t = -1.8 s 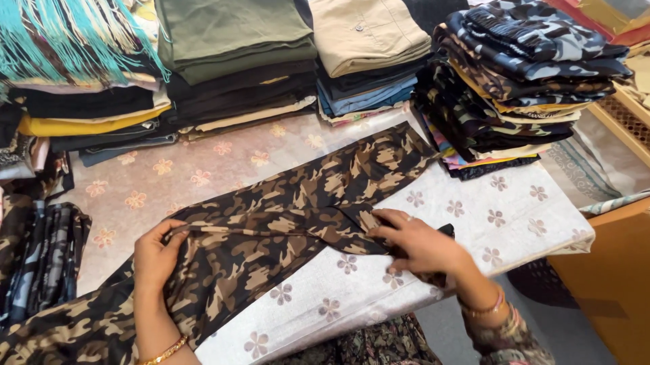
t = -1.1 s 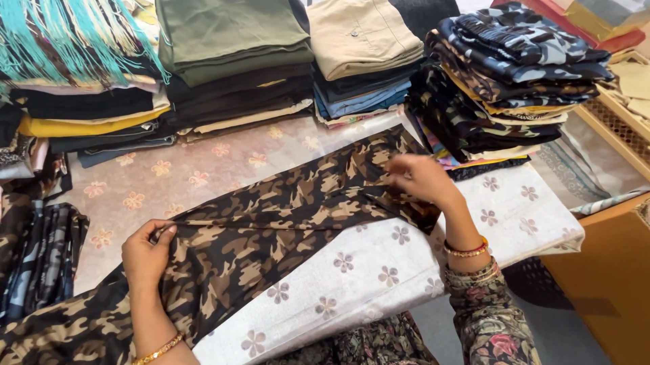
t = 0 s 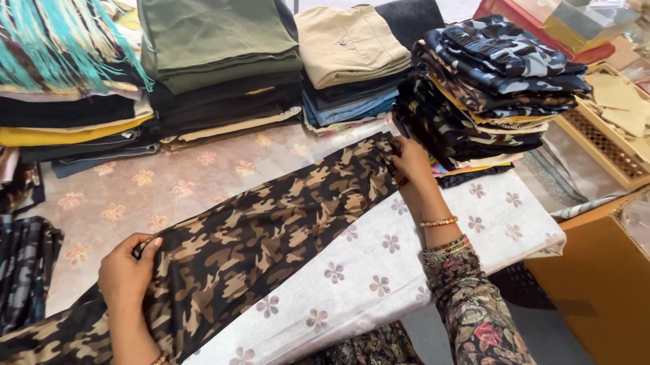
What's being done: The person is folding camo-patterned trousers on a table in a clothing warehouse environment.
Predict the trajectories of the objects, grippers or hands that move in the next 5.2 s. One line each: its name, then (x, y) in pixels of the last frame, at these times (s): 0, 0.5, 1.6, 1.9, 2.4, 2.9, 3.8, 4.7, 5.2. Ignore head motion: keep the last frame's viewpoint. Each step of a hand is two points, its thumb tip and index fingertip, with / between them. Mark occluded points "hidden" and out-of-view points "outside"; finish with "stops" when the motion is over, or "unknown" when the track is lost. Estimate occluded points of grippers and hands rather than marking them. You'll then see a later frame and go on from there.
brown camouflage trousers: (213, 259) (214, 260) (202, 259) (205, 256) (204, 269) (184, 286) (190, 261) (141, 310) (240, 248)
left hand: (159, 239)/(151, 240) (165, 240)/(161, 235) (286, 246)/(289, 239) (294, 247)/(288, 239) (243, 257)/(225, 223) (126, 267)/(120, 254) (242, 308)/(236, 266) (201, 258)/(163, 223) (213, 257)/(204, 231)
right hand: (393, 155)/(394, 139) (403, 155)/(400, 141) (368, 190)/(369, 191) (395, 154)/(393, 147) (389, 163)/(395, 146) (388, 164)/(394, 145) (394, 156)/(400, 139) (290, 207)/(294, 171) (363, 161)/(357, 140)

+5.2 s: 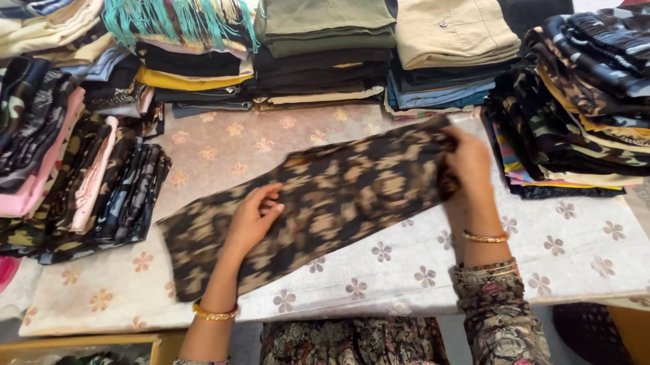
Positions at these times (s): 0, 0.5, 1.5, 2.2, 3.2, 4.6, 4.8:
brown camouflage trousers: (305, 208) (352, 196) (344, 191) (338, 187) (316, 191) (319, 186) (316, 185)
left hand: (281, 208)/(278, 184) (239, 190)/(233, 184) (231, 194)/(211, 179) (226, 197)/(198, 161) (231, 201)/(210, 164) (242, 186)/(228, 178) (235, 188)/(217, 179)
right hand: (445, 153)/(443, 129) (404, 159)/(400, 148) (332, 166)/(330, 139) (381, 152)/(382, 132) (317, 196)/(305, 166) (410, 161)/(428, 135) (404, 166)/(419, 135)

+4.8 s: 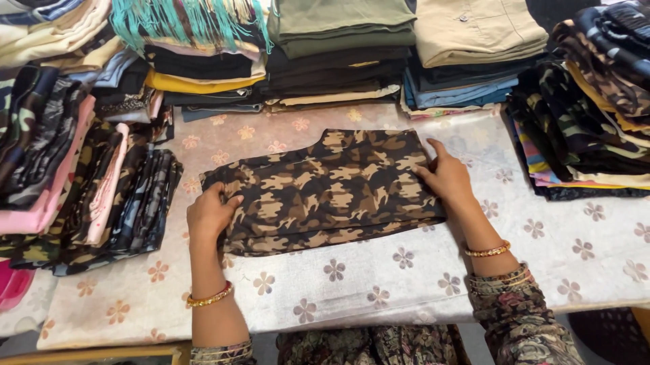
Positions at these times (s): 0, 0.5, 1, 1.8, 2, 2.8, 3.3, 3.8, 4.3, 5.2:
brown camouflage trousers: (325, 191) (343, 187) (344, 191) (345, 188) (349, 188) (343, 195) (306, 192) (296, 197) (298, 194) (326, 170)
left hand: (242, 195)/(223, 187) (261, 190)/(247, 183) (267, 192)/(247, 162) (302, 202)/(287, 170) (304, 200)/(290, 169) (271, 178)/(269, 163) (273, 186)/(262, 161) (247, 194)/(228, 188) (258, 197)/(254, 195) (340, 224)/(335, 188)
right hand: (414, 169)/(429, 138) (435, 159)/(446, 129) (407, 179)/(410, 148) (403, 181)/(406, 151) (425, 171)/(436, 144) (417, 172)/(415, 142) (270, 233)/(254, 207) (357, 188)/(356, 172) (352, 190)/(353, 175) (392, 151)/(392, 150)

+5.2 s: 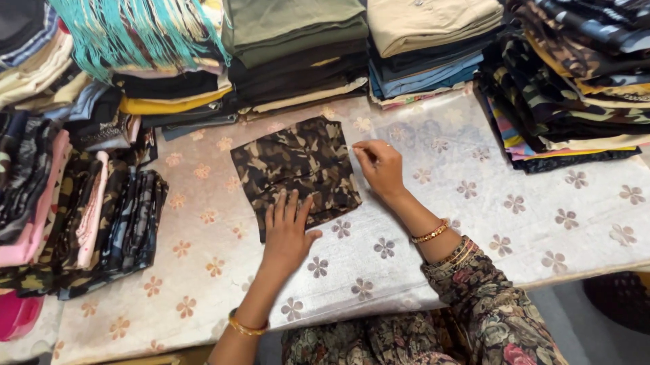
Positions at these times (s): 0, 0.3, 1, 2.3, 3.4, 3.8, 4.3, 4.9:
left hand: (318, 225)/(308, 190) (299, 227)/(298, 195) (292, 209)/(293, 194) (295, 219)/(297, 201) (264, 207)/(231, 181) (264, 204)/(248, 181) (309, 191)/(293, 165) (312, 193)/(288, 172)
right hand: (357, 146)/(358, 145) (325, 211)/(317, 184) (325, 193)/(323, 181) (331, 219)/(325, 212) (328, 186)/(338, 145) (330, 178)/(325, 152) (294, 177)/(289, 144) (287, 163)/(282, 143)

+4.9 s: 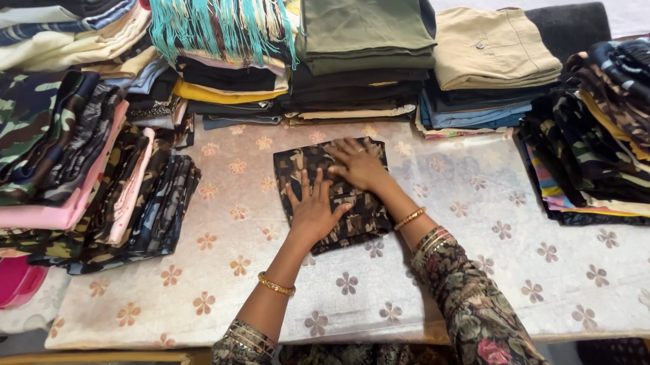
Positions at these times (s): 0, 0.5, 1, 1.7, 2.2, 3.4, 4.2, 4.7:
brown camouflage trousers: (333, 193) (327, 195) (337, 194) (336, 189) (333, 188) (316, 190) (318, 205) (317, 205)
left hand: (351, 203)/(327, 179) (320, 169)/(310, 151) (331, 181)/(316, 157) (341, 238)/(362, 215) (341, 241)/(354, 214) (273, 188)/(280, 184) (287, 184)/(290, 173) (310, 190)/(303, 166)
right hand: (328, 169)/(325, 149) (322, 185)/(322, 156) (360, 178)/(364, 152) (380, 190)/(383, 165) (379, 189)/(380, 176) (407, 165)/(408, 153) (367, 203)/(368, 182) (317, 188)/(313, 162)

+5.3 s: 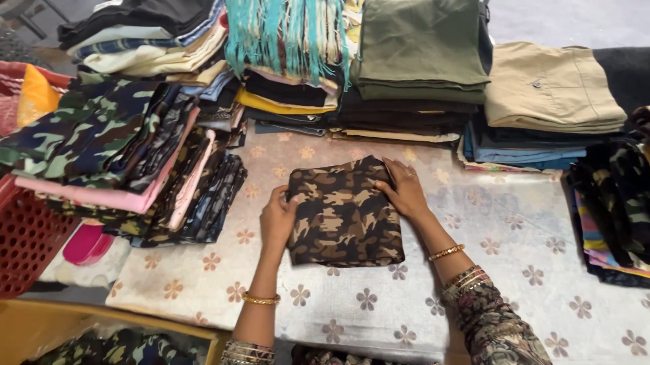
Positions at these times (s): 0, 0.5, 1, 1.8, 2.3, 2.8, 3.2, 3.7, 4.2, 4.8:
brown camouflage trousers: (343, 215) (343, 215) (351, 209) (381, 221) (362, 223) (361, 224) (352, 224) (357, 224) (345, 223) (305, 223)
left hand: (297, 200)/(287, 187) (310, 210)/(288, 180) (367, 193)/(372, 180) (291, 207)/(282, 201) (292, 210)/(264, 209) (269, 214)/(254, 210) (308, 213)/(297, 189) (311, 214)/(299, 190) (305, 211)/(303, 194) (269, 224)/(257, 195)
right hand: (374, 182)/(384, 157) (376, 183)/(383, 163) (403, 192)/(401, 170) (490, 225)/(491, 200) (461, 220)/(466, 203) (467, 216)/(471, 199) (360, 235)/(357, 203) (441, 211)/(454, 184) (428, 225)/(433, 191) (304, 263)/(294, 218)

